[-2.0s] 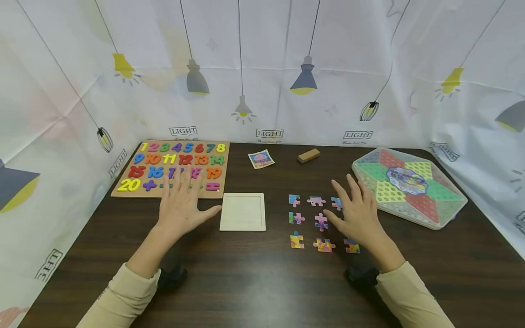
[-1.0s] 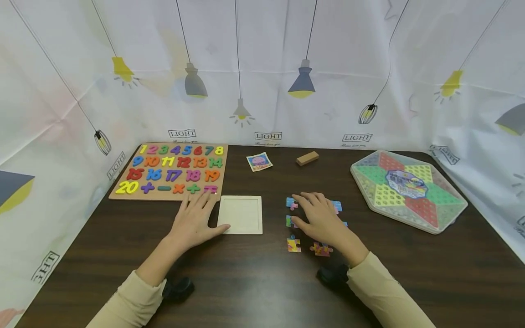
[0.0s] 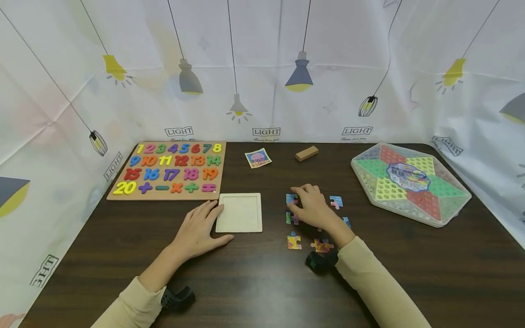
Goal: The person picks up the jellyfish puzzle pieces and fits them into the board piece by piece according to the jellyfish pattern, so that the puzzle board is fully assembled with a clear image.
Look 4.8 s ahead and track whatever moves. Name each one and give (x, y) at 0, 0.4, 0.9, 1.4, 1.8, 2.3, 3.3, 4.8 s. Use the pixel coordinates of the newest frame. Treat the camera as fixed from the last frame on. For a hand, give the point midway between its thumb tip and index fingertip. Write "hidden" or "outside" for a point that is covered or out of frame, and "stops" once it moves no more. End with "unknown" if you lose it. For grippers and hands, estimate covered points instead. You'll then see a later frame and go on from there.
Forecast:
blue and pink corner puzzle piece: (291, 199) (291, 199) (290, 200) (287, 201) (280, 201) (259, 202) (230, 204) (227, 202)
right hand: (297, 196) (298, 200) (298, 200) (296, 197) (290, 195) (271, 195) (244, 196) (237, 201)

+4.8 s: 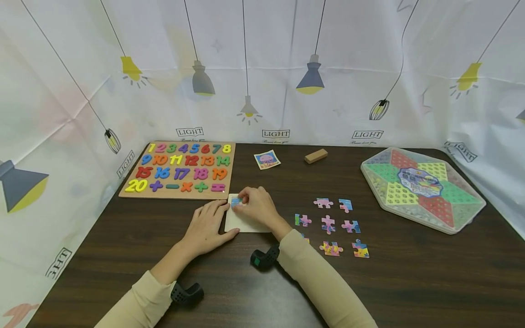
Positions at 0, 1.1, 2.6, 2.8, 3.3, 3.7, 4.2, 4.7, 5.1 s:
right hand: (246, 201) (246, 201) (288, 182) (299, 181) (320, 185) (329, 192) (329, 198) (328, 201) (330, 197)

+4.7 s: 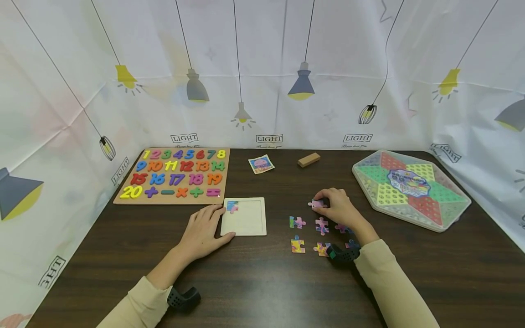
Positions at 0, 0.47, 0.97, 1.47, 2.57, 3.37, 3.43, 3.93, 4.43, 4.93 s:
pink edge puzzle piece with two tabs: (317, 203) (318, 201) (316, 199) (310, 199) (264, 199) (242, 204) stops
right hand: (322, 203) (324, 199) (324, 194) (316, 192) (272, 194) (255, 198) stops

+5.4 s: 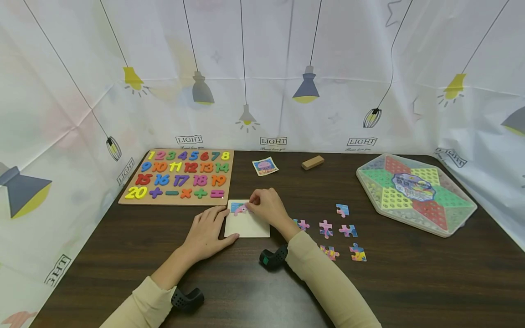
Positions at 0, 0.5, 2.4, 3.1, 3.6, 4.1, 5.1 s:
right hand: (258, 203) (257, 204) (272, 194) (304, 191) (331, 193) (349, 201) (350, 207)

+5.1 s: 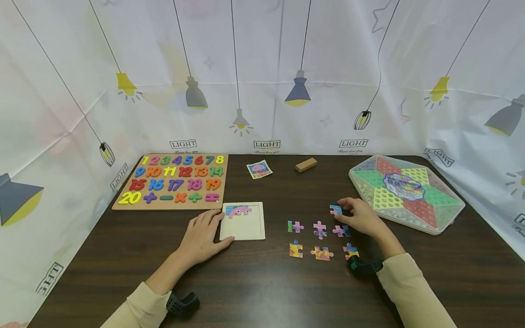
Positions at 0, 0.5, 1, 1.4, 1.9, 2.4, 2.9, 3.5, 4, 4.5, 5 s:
blue corner puzzle piece with pink tab: (336, 210) (337, 210) (340, 208) (339, 207) (334, 201) (324, 198) (305, 196) (284, 199) (266, 202) (254, 207) (253, 209)
right hand: (343, 207) (343, 209) (348, 206) (348, 203) (343, 199) (332, 195) (314, 194) (293, 196) (276, 198) (264, 203) (264, 204)

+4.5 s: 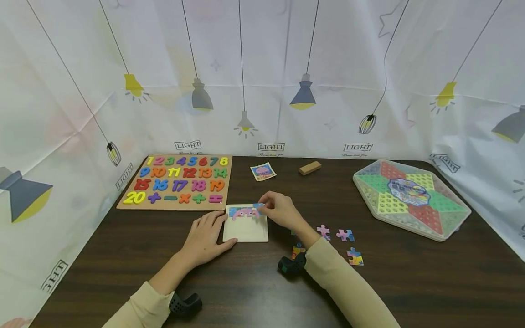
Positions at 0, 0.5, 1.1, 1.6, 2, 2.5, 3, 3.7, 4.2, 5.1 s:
right hand: (268, 205) (267, 206) (268, 206) (268, 205) (269, 205) (270, 204) (277, 203) (294, 210) (302, 217) (308, 228)

